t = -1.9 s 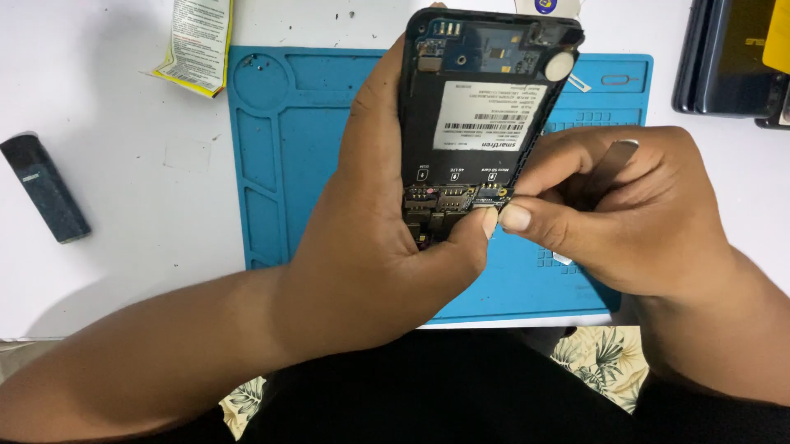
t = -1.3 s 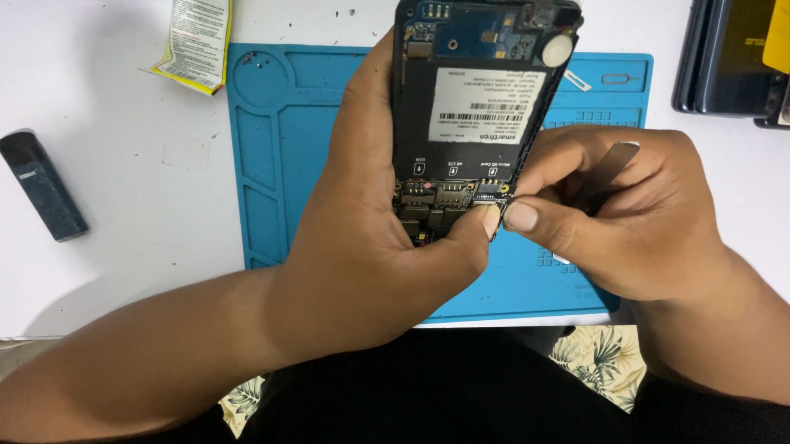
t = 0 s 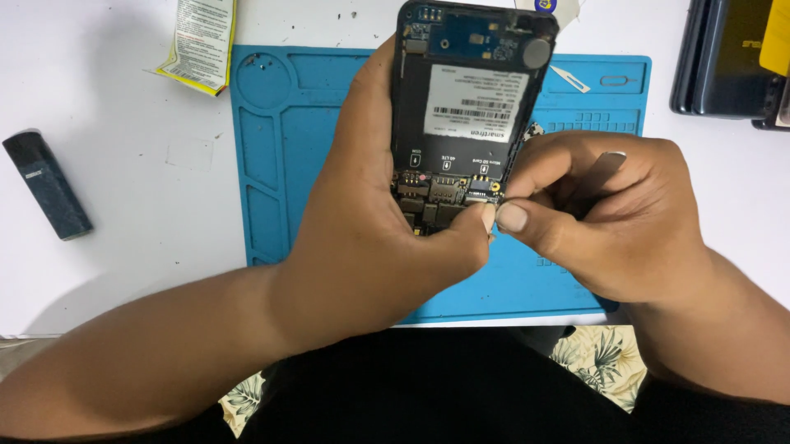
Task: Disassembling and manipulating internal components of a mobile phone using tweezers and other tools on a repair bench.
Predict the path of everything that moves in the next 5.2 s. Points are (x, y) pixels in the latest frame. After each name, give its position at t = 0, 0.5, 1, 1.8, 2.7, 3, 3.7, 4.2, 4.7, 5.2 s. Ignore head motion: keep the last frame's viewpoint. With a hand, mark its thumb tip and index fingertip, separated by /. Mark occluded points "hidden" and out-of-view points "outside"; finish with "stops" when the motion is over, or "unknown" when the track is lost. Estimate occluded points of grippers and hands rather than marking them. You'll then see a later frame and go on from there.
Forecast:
opened black smartphone with exposed circuit board: (463, 132) (462, 117) (476, 104) (540, 134) (598, 256) (599, 281) (608, 244) (595, 244) (607, 252) (597, 265)
metal tweezers: (590, 186) (591, 169) (584, 161) (626, 148) (658, 163) (654, 173) (666, 173) (657, 192) (668, 183) (654, 185)
left hand: (485, 204)/(442, 32) (482, 177)/(440, 38) (484, 189)/(455, 41) (489, 211)/(492, 136) (473, 206)/(565, 209) (513, 246)/(582, 220) (458, 201)/(526, 176) (441, 201)/(516, 188) (487, 192)/(535, 187) (464, 199)/(530, 205)
right hand: (502, 206)/(517, 207) (516, 186)/(525, 178) (526, 174)/(539, 158) (549, 182)/(598, 146) (578, 211)/(581, 163) (581, 205)/(582, 172) (593, 215)/(598, 160) (565, 180)/(591, 167) (582, 217)/(612, 159) (576, 255)/(598, 168)

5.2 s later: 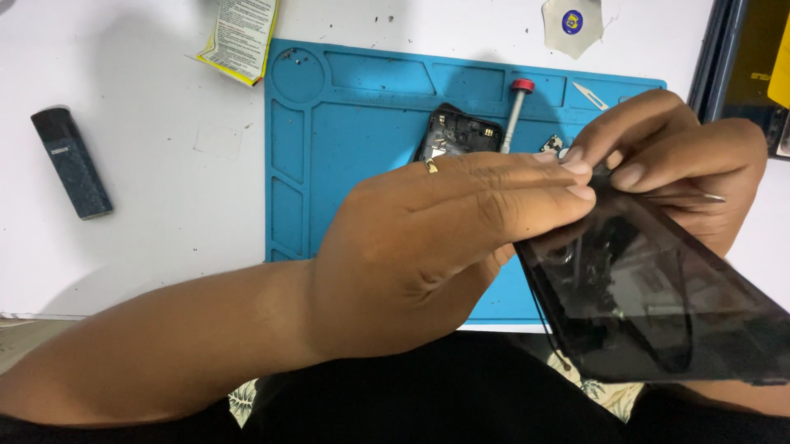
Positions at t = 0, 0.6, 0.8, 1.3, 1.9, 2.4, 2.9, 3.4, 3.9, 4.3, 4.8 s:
opened black smartphone with exposed circuit board: (630, 271) (609, 134) (605, 124) (623, 130) (620, 132) (653, 178) (667, 294) (664, 331) (654, 324) (643, 239) (609, 141)
metal tweezers: (681, 200) (678, 199) (685, 178) (687, 196) (686, 202) (685, 256) hidden hidden hidden (699, 276) (666, 182)
left hand: (505, 202)/(579, 209) (540, 224)/(548, 156) (542, 235)/(565, 135) (542, 217)/(584, 134) (533, 212)/(568, 131) (539, 225)/(598, 143) (528, 237)/(606, 228) (519, 230)/(620, 251) (534, 233)/(598, 241) (535, 233)/(582, 193) (517, 194)/(545, 140)
right hand: (601, 263)/(627, 181) (587, 190)/(630, 137) (594, 181)/(617, 132) (595, 222)/(605, 140) (583, 231)/(564, 129) (594, 238)/(639, 174) (622, 284)/(627, 279) (641, 271)/(617, 254) (620, 250)/(634, 235) (648, 258)/(623, 209) (603, 210)/(591, 139)

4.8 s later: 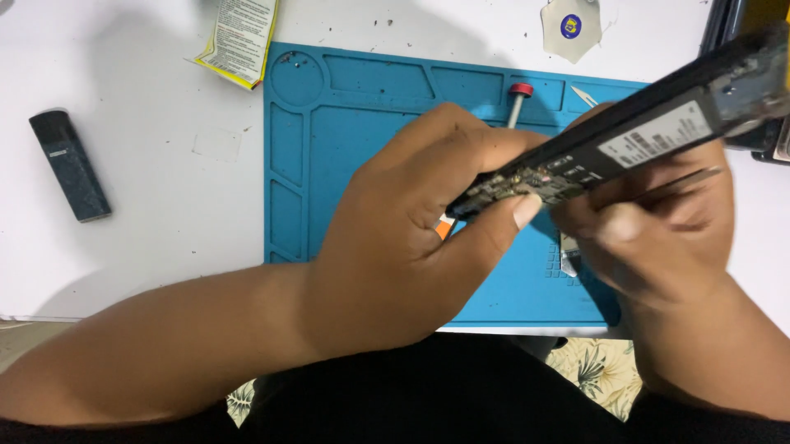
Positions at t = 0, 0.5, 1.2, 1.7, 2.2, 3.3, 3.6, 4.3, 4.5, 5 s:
opened black smartphone with exposed circuit board: (611, 148) (535, 200) (501, 224) (510, 210) (512, 212) (553, 196) (558, 199) (546, 224) (521, 212) (524, 117)
metal tweezers: (667, 189) (742, 154) (618, 190) (633, 156) (639, 157) (688, 152) (685, 172) (699, 187) (640, 185) (696, 135)
left hand: (519, 201)/(547, 147) (524, 194)/(513, 61) (539, 204)/(512, 101) (508, 233)/(525, 114) (507, 232)/(532, 115) (514, 223)/(559, 136) (519, 223)/(564, 144) (535, 206)/(529, 134) (513, 199)/(546, 149) (475, 89)/(480, 25)
right hand: (604, 216)/(593, 145) (675, 166)/(642, 131) (525, 209)/(540, 119) (542, 200)/(568, 122) (545, 204)/(578, 127) (581, 181)/(621, 143) (579, 194)/(625, 157) (586, 187)/(650, 168) (575, 232)/(577, 146) (637, 118)/(632, 110)

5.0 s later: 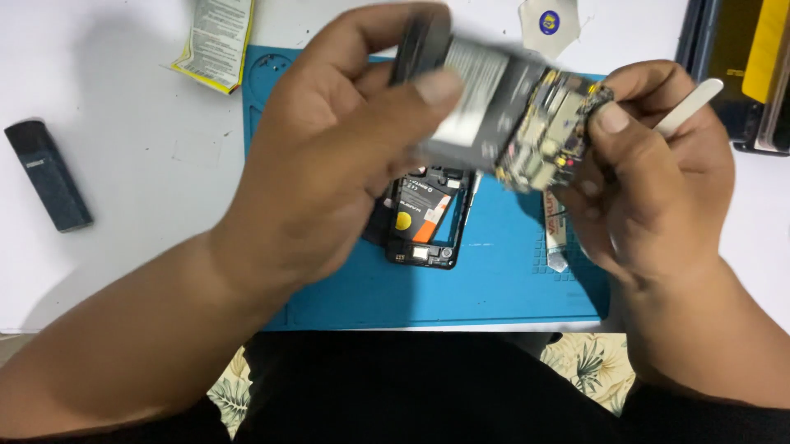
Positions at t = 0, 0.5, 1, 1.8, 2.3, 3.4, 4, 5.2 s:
opened black smartphone with exposed circuit board: (496, 113) (434, 102) (450, 120) (479, 125) (487, 129) (477, 124) (527, 159) (494, 267)
metal tweezers: (667, 127) (592, 198) (609, 221) (601, 189) (597, 192) (605, 191) (662, 119) (679, 205)
left hand: (439, 88)/(446, 24) (481, 160)/(402, 37) (486, 177)/(406, 31) (482, 197)/(412, 8) (484, 206)/(435, 9) (487, 186)/(432, 11) (491, 244)/(505, 131) (493, 170)/(519, 141)
right hand: (609, 112)/(605, 104) (525, 216)/(518, 191) (516, 204)/(525, 194) (509, 230)/(521, 211) (505, 241)/(526, 219) (523, 221)/(541, 198) (578, 131)/(581, 81) (736, 212)/(722, 140)

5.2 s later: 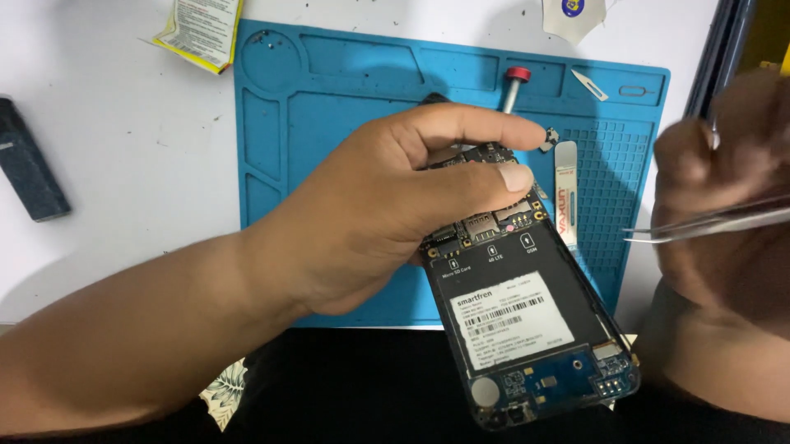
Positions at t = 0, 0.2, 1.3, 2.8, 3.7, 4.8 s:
opened black smartphone with exposed circuit board: (512, 284) (505, 281) (500, 278) (494, 271) (503, 277) (510, 308)
metal tweezers: (722, 222) (703, 216) (613, 245) (595, 241) (614, 226) (725, 203)
left hand: (519, 179)/(543, 142) (516, 185)/(535, 151) (510, 202)/(513, 176) (503, 198)/(508, 173) (505, 173)/(517, 180) (540, 192)/(553, 191)
right hand: outside/(780, 152) (735, 196)/(728, 168) (694, 230)/(621, 222) (624, 259)/(605, 229) (719, 228)/(632, 203) (784, 124)/(760, 147)

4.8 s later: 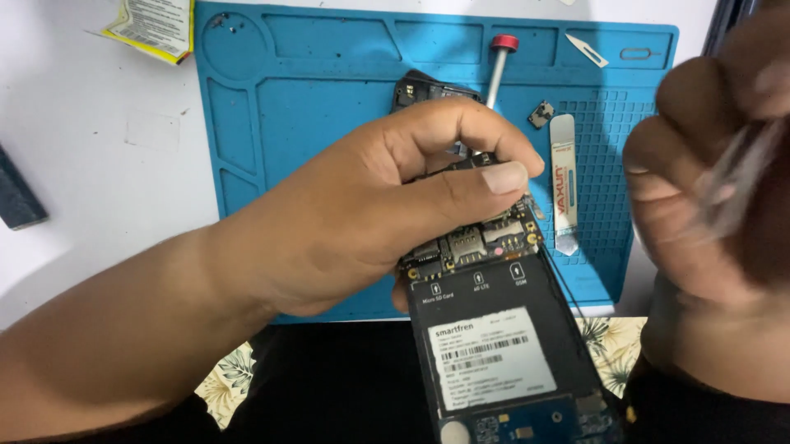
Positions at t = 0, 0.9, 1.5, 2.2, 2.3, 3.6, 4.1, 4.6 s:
opened black smartphone with exposed circuit board: (488, 308) (483, 255) (471, 250) (465, 262) (464, 262) (471, 295) (467, 291) (461, 302)
metal tweezers: (734, 179) (643, 215) (617, 221) (600, 191) (599, 187) (706, 223) (709, 217) (714, 257)
left hand: (513, 180)/(535, 176) (472, 139)/(491, 144) (473, 154)/(490, 140) (479, 163)/(495, 160) (477, 164)/(496, 157) (484, 142)/(512, 178) (482, 129)/(512, 169) (487, 164)/(480, 201)
right hand: outside/(776, 112) (612, 298)/(632, 349) (642, 224)/(650, 236) (699, 136)/(625, 164) (702, 140)/(629, 167) (750, 187)/(719, 149) (722, 277)/(769, 262) (726, 292)/(683, 294)

